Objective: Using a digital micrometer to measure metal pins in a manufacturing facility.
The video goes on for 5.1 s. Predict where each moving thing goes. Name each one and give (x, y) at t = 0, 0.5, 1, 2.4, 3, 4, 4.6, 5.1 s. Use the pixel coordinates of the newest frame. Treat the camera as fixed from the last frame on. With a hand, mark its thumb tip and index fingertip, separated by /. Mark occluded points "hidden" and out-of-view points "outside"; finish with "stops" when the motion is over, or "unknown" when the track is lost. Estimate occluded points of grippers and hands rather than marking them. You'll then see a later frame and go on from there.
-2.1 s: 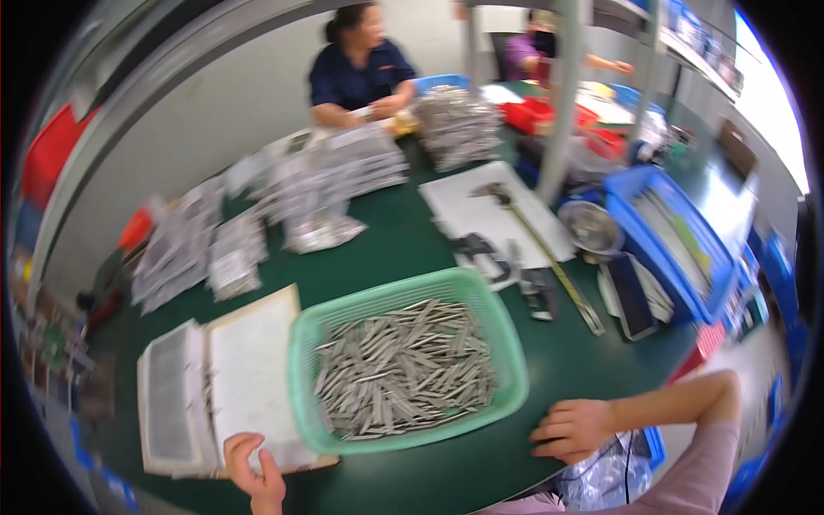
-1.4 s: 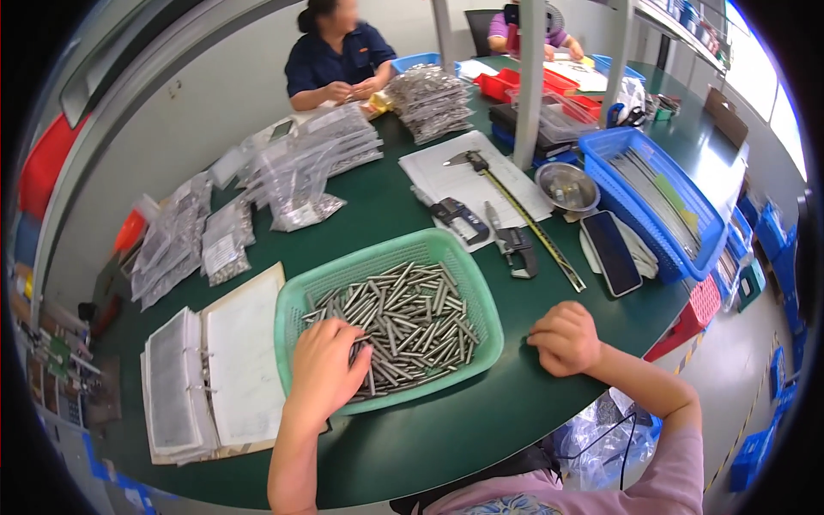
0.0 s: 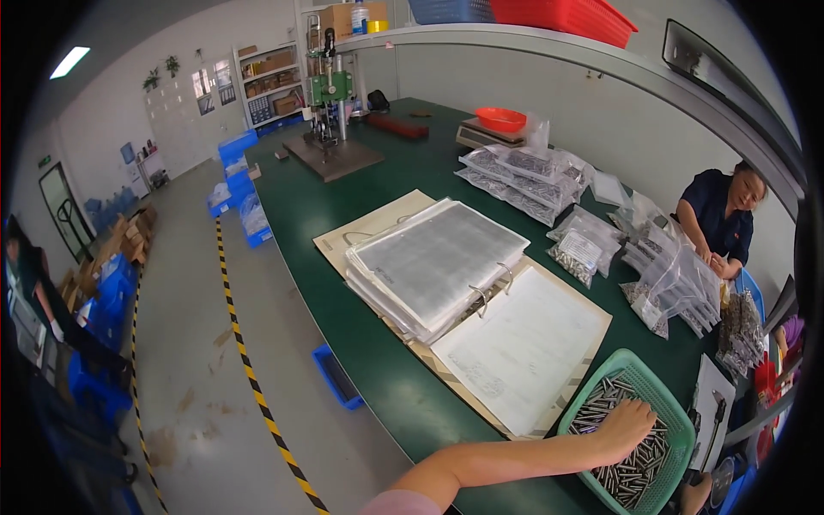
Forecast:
digital micrometer with silver thimble: hidden hidden (725, 479) (692, 446) stops
steel pin: hidden hidden (659, 402) (651, 425) stops
left hand: (633, 435)/(641, 420) (648, 416)/(656, 402) (653, 410)/(663, 391) (653, 425)/(655, 406) (653, 422)/(654, 405) (654, 430)/(658, 409) stops
right hand: (685, 479)/(695, 474) (699, 470)/(699, 474) unknown

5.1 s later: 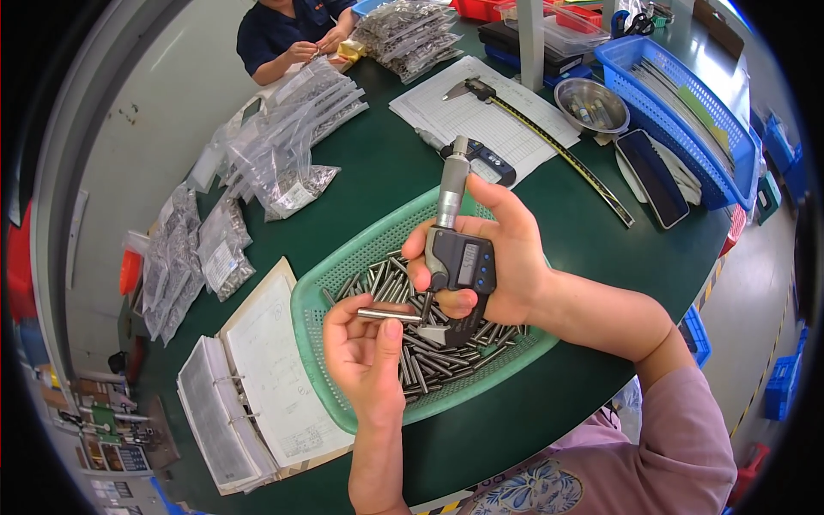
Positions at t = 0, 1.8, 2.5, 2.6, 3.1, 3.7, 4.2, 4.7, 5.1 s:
left hand: (395, 321)/(366, 294) (393, 321)/(367, 291) (389, 322)/(374, 300) (393, 320)/(380, 306) (395, 326)/(379, 295) (398, 328)/(382, 291) (375, 317)/(363, 283) (363, 343)/(359, 333) (403, 364)/(394, 350)
right hand: (470, 178)/(413, 250) (468, 179)/(415, 249) (464, 182)/(413, 265) (463, 182)/(415, 269) (460, 186)/(411, 256) (457, 181)/(412, 259) (463, 173)/(406, 246) (470, 172)/(415, 245) (468, 173)/(415, 245)

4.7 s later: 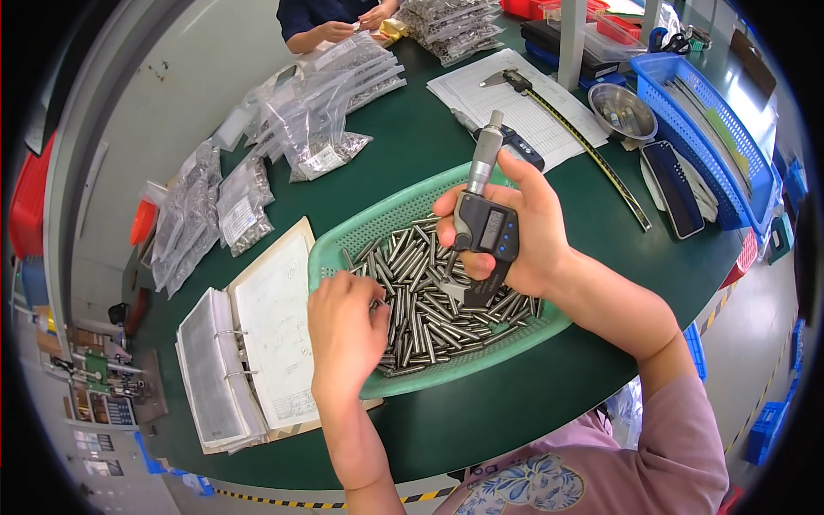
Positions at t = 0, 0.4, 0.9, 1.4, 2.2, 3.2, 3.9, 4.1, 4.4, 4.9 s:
digital micrometer with silver thimble: (484, 224) (482, 224) (477, 235) (475, 245) stops
steel pin: hidden hidden (420, 292) (430, 310) (434, 313) (433, 322) (393, 302) (373, 305) hidden hidden
left hand: (375, 307)/(373, 297) (412, 333)/(406, 318) (418, 302)/(419, 285) (432, 310)/(431, 308) (433, 315)/(432, 310) (429, 318)/(433, 322) (390, 304)/(392, 299) (376, 314)/(377, 300) (428, 351)/(423, 321) (407, 321)/(408, 310)
right hand: (506, 148)/(445, 210) (503, 148)/(445, 210) (491, 158)/(439, 223) (474, 170)/(434, 239) (468, 168)/(434, 249) (462, 179)/(426, 255) (469, 170)/(429, 248) stops

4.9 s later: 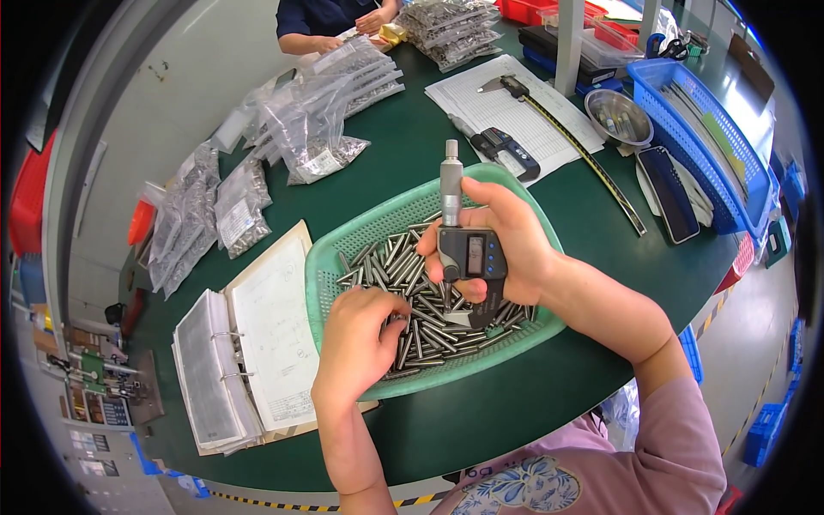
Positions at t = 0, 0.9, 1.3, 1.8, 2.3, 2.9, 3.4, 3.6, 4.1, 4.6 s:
steel pin: (398, 315) (436, 317) (434, 319) (432, 322) (435, 323) (436, 323) (358, 291) hidden hidden hidden
left hand: (402, 325)/(403, 314) (424, 318)/(426, 328) (424, 317)/(425, 327) (428, 321)/(429, 315) (427, 318)/(428, 319) (426, 316)/(430, 319) (361, 300)/(358, 289) (405, 330)/(401, 313) (416, 350)/(415, 319) (421, 338)/(415, 322)

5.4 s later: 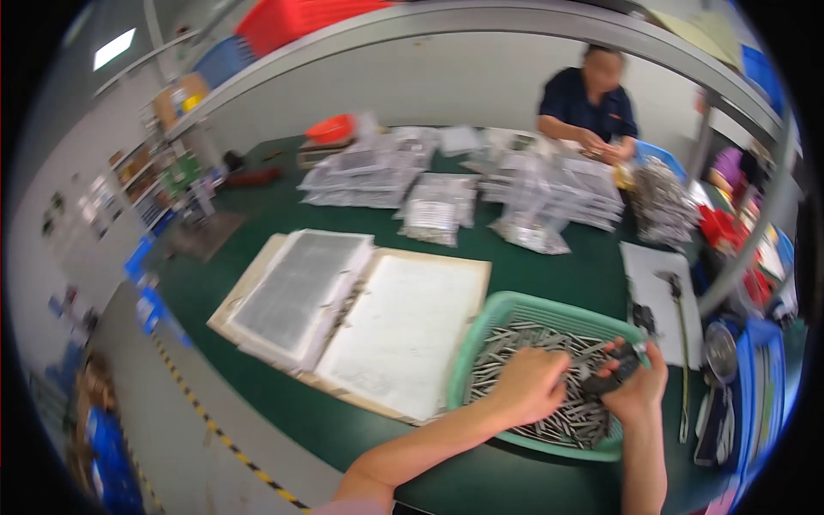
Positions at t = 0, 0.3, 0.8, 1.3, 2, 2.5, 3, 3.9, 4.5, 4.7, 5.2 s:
digital micrometer with silver thimble: (623, 364) (614, 359) (637, 348) (652, 363) (653, 361) (641, 344) (634, 340) (641, 352) (619, 370) (604, 360) (607, 365)
steel pin: hidden hidden hidden hidden hidden hidden (542, 389) (546, 388) (543, 367) (539, 356) (546, 361)
left hand: (561, 381)/(562, 369) (552, 385)/(553, 374) (539, 386)/(543, 374) (534, 390)/(539, 374) (535, 392)/(542, 376) (540, 393)/(545, 379) (542, 393)/(546, 380) (544, 394)/(547, 383) (543, 372)/(552, 364) (537, 360)/(548, 351) (551, 370)/(554, 359)
right hand: (649, 338)/(623, 338) (639, 339)/(613, 337) (700, 349)/(641, 296) (702, 364)/(630, 299) (701, 363)/(635, 297) (691, 366)/(633, 294) (648, 389)/(638, 293) (666, 357)/(651, 334) (654, 343)/(609, 336) (642, 340)/(598, 328) (649, 329)/(604, 337)

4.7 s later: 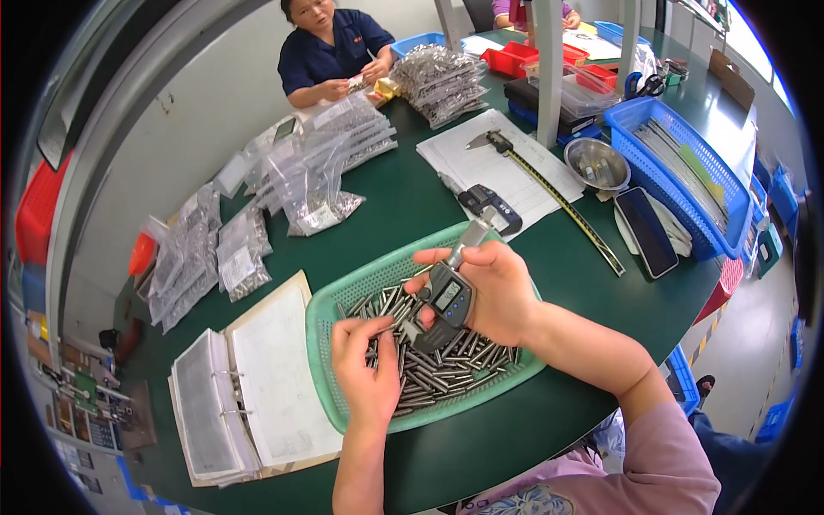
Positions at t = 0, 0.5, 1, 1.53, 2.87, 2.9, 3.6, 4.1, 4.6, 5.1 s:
digital micrometer with silver thimble: (445, 292) (455, 293) (439, 307) (448, 289) (462, 284) (465, 288) (457, 296) (455, 297) (446, 285) (413, 354)
steel pin: (385, 332) (391, 335) (383, 333) (387, 332) (407, 331) (411, 334) (421, 351) (420, 351) (407, 335) hidden
left hand: (388, 336)/(388, 322) (403, 337)/(396, 327) (394, 331)/(386, 321) (396, 337)/(392, 327) (410, 337)/(408, 328) (412, 338)/(410, 328) (425, 354)/(427, 343) (424, 355)/(427, 343) (415, 351)/(409, 323) (438, 348)/(339, 298)
right hand: (470, 244)/(419, 264) (476, 222)/(430, 270) (441, 312)/(429, 276) (451, 256)/(425, 263) (466, 236)/(434, 276) (469, 230)/(435, 275) (459, 236)/(426, 287) (451, 237)/(425, 289) (466, 239)/(420, 268) (454, 386)/(382, 324)

